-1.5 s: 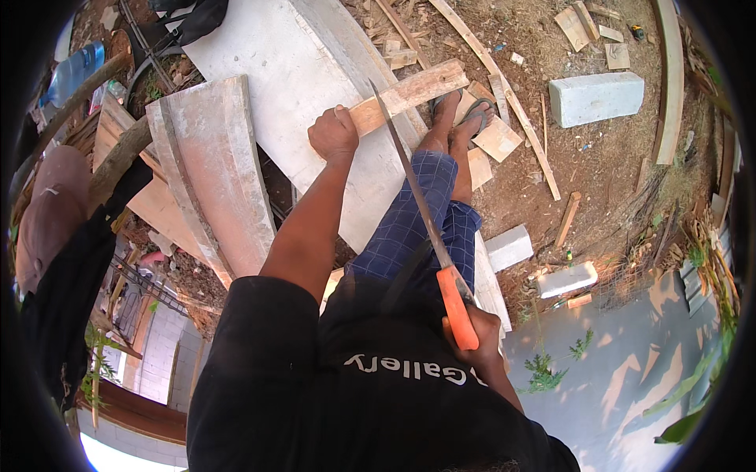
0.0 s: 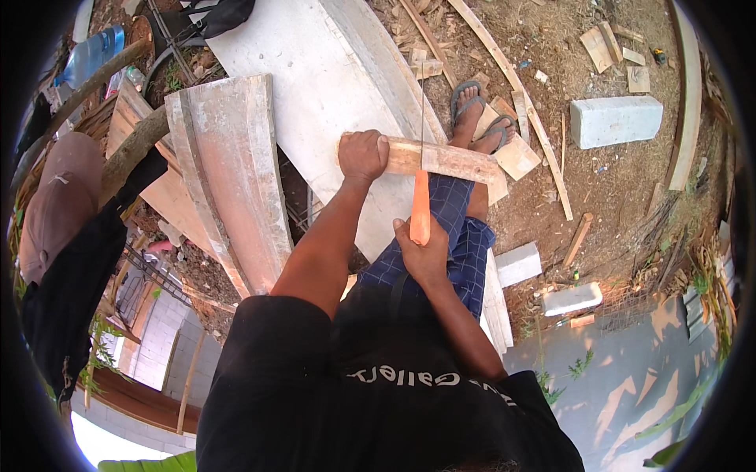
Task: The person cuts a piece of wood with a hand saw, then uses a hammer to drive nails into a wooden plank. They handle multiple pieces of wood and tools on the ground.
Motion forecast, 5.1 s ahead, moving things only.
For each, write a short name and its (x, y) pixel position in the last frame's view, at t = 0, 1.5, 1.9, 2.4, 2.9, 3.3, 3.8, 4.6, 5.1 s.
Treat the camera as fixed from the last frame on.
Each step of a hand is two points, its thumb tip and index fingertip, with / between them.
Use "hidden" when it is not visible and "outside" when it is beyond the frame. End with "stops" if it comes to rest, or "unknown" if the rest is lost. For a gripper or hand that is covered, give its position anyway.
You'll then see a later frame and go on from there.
hand saw with orange handle: (422, 183) (436, 220) (442, 233) (432, 214) (425, 175) (436, 225) (433, 218) (416, 163) (408, 147)
piece of light wooden batten: (408, 156) (416, 98) (414, 103) (416, 104) (416, 103) (413, 102) (412, 104) (409, 156) (410, 155)
left hand: (383, 138)/(379, 144) (357, 104)/(355, 114) (356, 102)/(356, 110) (356, 102)/(356, 110) (352, 106)/(354, 113) (351, 105)/(353, 113) (354, 104)/(355, 111) (369, 124)/(366, 128) (368, 130)/(365, 132)
right hand: (394, 223)/(406, 229) (435, 315)/(446, 309) (437, 305)/(448, 286) (429, 280)/(438, 267) (425, 244)/(431, 232) (439, 309)/(444, 294) (433, 286)/(440, 266) (400, 198)/(409, 185) (369, 184)/(381, 184)

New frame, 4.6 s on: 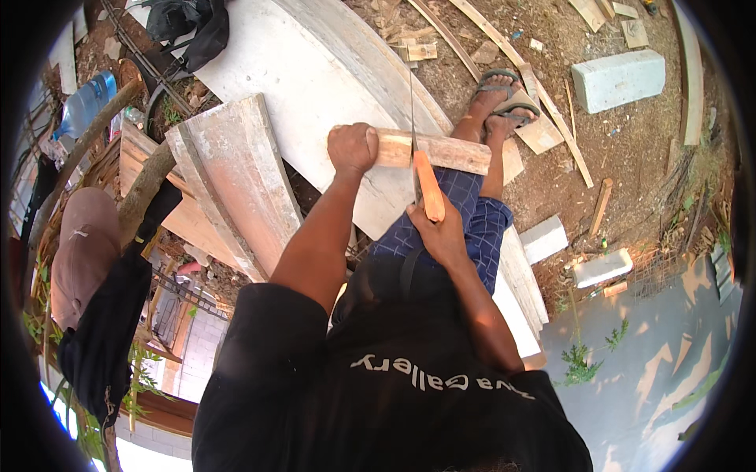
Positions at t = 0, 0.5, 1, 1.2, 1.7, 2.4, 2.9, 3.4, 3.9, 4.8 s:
hand saw with orange handle: (419, 159) (399, 148) (404, 160) (436, 202) (434, 209) (372, 95) (367, 95) (371, 99) (369, 117) (561, 73)
piece of light wooden batten: (413, 150) (415, 149) (398, 90) (402, 89) (399, 90) (393, 85) (393, 86) (394, 88) (392, 85) (358, 107)
left hand: (369, 124)/(367, 128) (369, 131)/(366, 133) (335, 99)/(342, 106) (340, 97)/(344, 105) (338, 98)/(344, 105) (337, 103)/(344, 110) (334, 100)/(342, 109) (335, 101)/(342, 109) (333, 99)/(339, 107) (329, 103)/(334, 106)
right hand: (407, 197)/(415, 182) (374, 188)/(386, 186) (423, 253)/(437, 241) (451, 278)/(456, 264) (449, 283)/(450, 263) (403, 173)/(413, 168) (402, 174)/(411, 170) (406, 187)/(412, 179) (418, 209)/(424, 205) (601, 153)/(607, 146)

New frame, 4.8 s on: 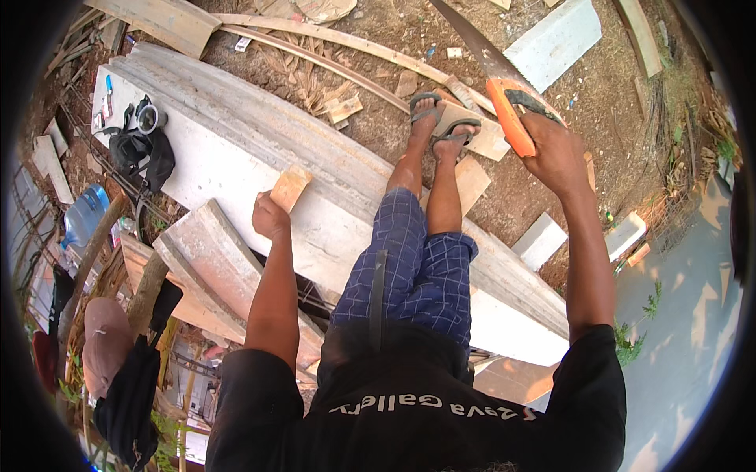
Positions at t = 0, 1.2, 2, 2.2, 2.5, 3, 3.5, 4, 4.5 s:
hand saw with orange handle: (494, 68) (546, 62) stops
piece of light wooden batten: (289, 188) (303, 202) hidden hidden hidden hidden hidden hidden hidden
left hand: (260, 194)/(271, 192) (315, 226)/(284, 202) unknown
right hand: (521, 144)/(525, 133) (583, 209)/(584, 198) (625, 132)/(620, 121) (625, 132)/(620, 125) (635, 84)/(630, 79) (628, 1)/outside unknown

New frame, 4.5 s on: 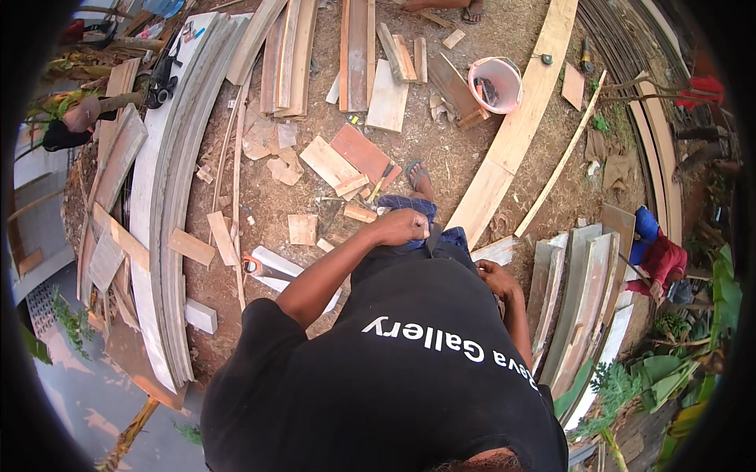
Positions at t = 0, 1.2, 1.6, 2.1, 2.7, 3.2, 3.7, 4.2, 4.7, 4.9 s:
piece of light wooden batten: (410, 213) (410, 213) (411, 216) (344, 185) (361, 168) (366, 169) (402, 153) (385, 171) (391, 168) (391, 167)
plywood board with one reddish-brown face: (364, 156) (364, 156) (369, 150) (371, 129) (401, 164) (405, 171) (390, 157) (405, 176) (417, 177) (418, 175)
left hand: (425, 236)/(420, 237) (414, 219)/(409, 223) (414, 209)/(401, 218) (363, 190)/(336, 190) (381, 182)/(352, 176) (384, 182)/(360, 173) (409, 165)/(376, 160) (408, 185)/(381, 172) (411, 180)/(386, 167) (412, 179)/(388, 165)
right hand: (471, 270)/(469, 272) (404, 148)/(406, 146) (375, 149)/(375, 143) (393, 121)/(386, 116) (410, 152)/(404, 151) (413, 162)/(403, 155) (410, 165)/(409, 148) (409, 174)/(399, 156) (407, 166)/(393, 153) (406, 165)/(394, 153)

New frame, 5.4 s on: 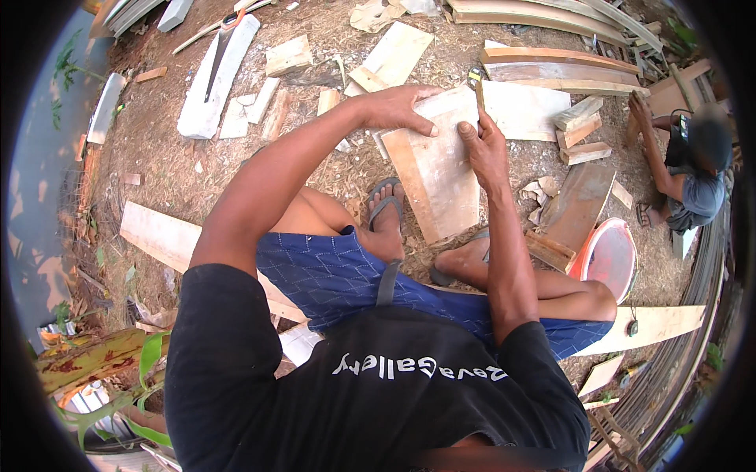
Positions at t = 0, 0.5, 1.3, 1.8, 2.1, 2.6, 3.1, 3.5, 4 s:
piece of light wooden batten: (439, 100) (445, 100) (447, 94) (446, 92) hidden hidden hidden (418, 144) (418, 144)
plywood board with one reddish-brown face: (437, 171) (439, 169) (444, 174) (439, 175) (434, 165) (416, 197) (429, 208) (452, 203) (430, 200)
hammer with yellow and black handle: (378, 125) (378, 125) (378, 125) (378, 125) (378, 125) (378, 125) (378, 125) (383, 131) (345, 162)
left hand: (436, 137)/(442, 96) (439, 138)/(445, 98) (440, 136)/(451, 97) (439, 130)/(447, 95) (437, 111)/(455, 82) (431, 135)/(425, 122) (449, 151)/(444, 145) (408, 151)/(412, 143) (397, 157)/(397, 145)
right hand: (458, 122)/(465, 102) (460, 123)/(470, 105) (463, 124)/(473, 108) (461, 120)/(470, 109) (465, 100)/(471, 88) (454, 139)/(451, 137) (467, 163)/(465, 169) (494, 163)/(490, 168) (461, 147)/(462, 154)

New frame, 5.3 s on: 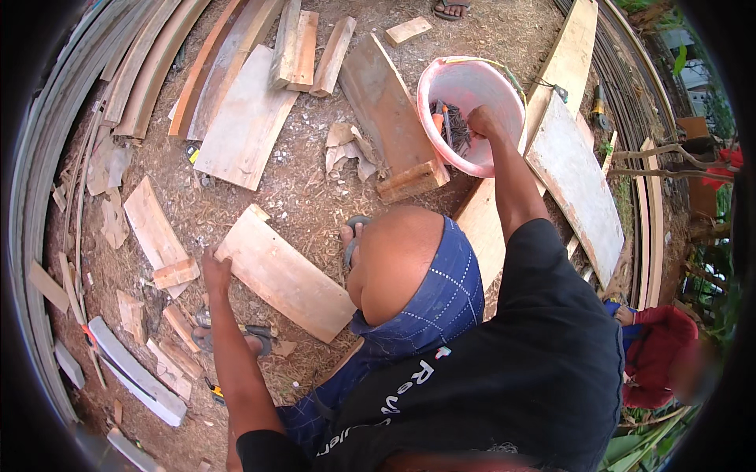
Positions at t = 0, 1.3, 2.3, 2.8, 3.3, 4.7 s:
plywood board with one reddish-brown face: (287, 276) (252, 254) (210, 270) (177, 283) (270, 293) (294, 263)
left hand: (228, 259)/(217, 246) (221, 254)/(215, 241) (270, 228)/(261, 205) (251, 241)/(240, 220) (239, 259)/(240, 249) (171, 237)/(170, 234)
right hand: (468, 116)/(471, 126) (471, 110)/(473, 109) (310, 208)/(304, 199) (287, 203)/(279, 198) (326, 205)/(318, 203) (273, 225)/(284, 208)

